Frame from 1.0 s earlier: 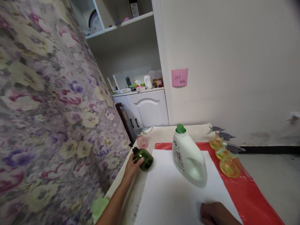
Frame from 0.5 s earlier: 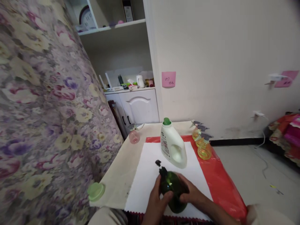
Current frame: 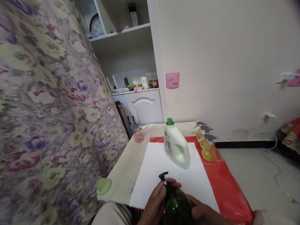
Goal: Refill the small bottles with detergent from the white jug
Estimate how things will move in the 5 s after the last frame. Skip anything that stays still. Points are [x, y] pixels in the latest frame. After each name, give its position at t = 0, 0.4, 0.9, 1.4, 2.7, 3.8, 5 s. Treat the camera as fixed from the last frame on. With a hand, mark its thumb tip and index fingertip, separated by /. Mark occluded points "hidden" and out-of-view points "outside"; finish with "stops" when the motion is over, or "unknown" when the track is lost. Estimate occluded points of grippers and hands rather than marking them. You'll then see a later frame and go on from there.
dark green bottle: [178, 207] [178, 202] [178, 207] [180, 207] [179, 209] [177, 195] [161, 178]
black pump head with tube: [165, 181] [166, 177] [164, 181] [166, 180] [164, 177] [144, 162] [144, 162]
left hand: [166, 185]/[173, 182] [170, 184]/[173, 181] [170, 187]/[168, 182] [170, 186]/[171, 177] [170, 183]/[166, 178] [145, 158]/[144, 159] [142, 171]/[141, 166]
right hand: [192, 221]/[173, 194] [191, 223]/[172, 185] outside/[173, 187] [193, 224]/[173, 185] outside/[174, 188] [182, 213]/[175, 179] [160, 193]/[166, 167]

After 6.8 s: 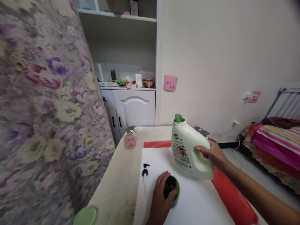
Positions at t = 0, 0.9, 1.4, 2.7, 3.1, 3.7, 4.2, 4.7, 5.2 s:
white detergent jug: [191, 150] [229, 195] [232, 195] [231, 192] [232, 192] stops
left hand: [172, 190]/[170, 174] [174, 189]/[175, 174] [175, 187]/[176, 175] [176, 185]/[177, 178] stops
right hand: [196, 148]/[200, 148] [229, 195]/[212, 169] [225, 196]/[207, 174] [224, 188]/[204, 171] [225, 188]/[204, 171] [223, 186]/[204, 171] [225, 187]/[203, 167] stops

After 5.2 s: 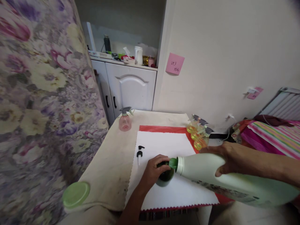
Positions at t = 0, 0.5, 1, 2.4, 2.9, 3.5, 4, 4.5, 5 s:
right hand: [220, 174]/[200, 155] [221, 173]/[200, 157] [222, 172]/[204, 160] stops

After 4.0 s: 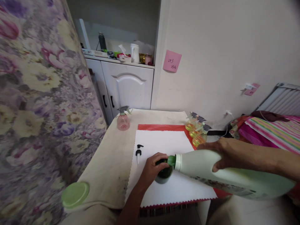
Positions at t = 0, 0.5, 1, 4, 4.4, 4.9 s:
white detergent jug: [224, 173] [224, 172] [224, 172] [224, 177] [223, 186] [196, 142]
left hand: [169, 164]/[170, 159] [169, 164]/[170, 159] [169, 164]/[170, 159] [169, 164]/[170, 159] [167, 161]/[171, 157] [160, 157]/[166, 154]

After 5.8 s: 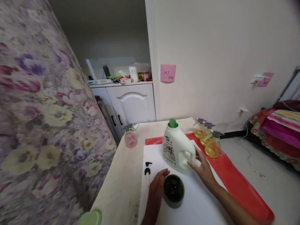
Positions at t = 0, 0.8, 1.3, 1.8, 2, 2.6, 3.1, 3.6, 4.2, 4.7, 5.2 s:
dark green bottle: [173, 191] [175, 191] [176, 192] [175, 201] [174, 199] [176, 198] stops
black pump head with tube: [147, 171] [148, 172] [144, 168] [152, 171] [162, 172] [169, 184] [173, 182] [170, 186] [169, 184] stops
left hand: [162, 175]/[167, 171] [150, 176]/[148, 180] [148, 173]/[147, 178] [159, 176]/[157, 173] [167, 177]/[166, 177] [172, 190]/[171, 185] [175, 195]/[171, 178] [173, 192]/[170, 182] [173, 192]/[173, 182] [173, 193]/[170, 177] [175, 194]/[168, 175]
right hand: [190, 160]/[193, 148] [174, 210]/[178, 174] [174, 208]/[177, 175] [174, 224]/[174, 180] [174, 224]/[174, 180] [173, 223]/[174, 179] stops

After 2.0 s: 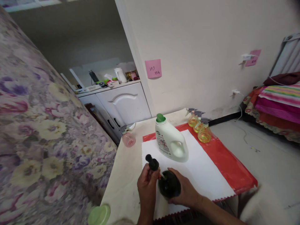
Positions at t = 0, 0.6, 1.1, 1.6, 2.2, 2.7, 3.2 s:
black pump head with tube: [153, 164] [162, 173] [166, 171] [162, 175] [162, 173] stops
left hand: [159, 168]/[158, 168] [165, 177]/[164, 174] [167, 181]/[164, 168] [166, 179]/[163, 172] [166, 180]/[165, 171] [166, 180]/[164, 167] [168, 181]/[162, 166]

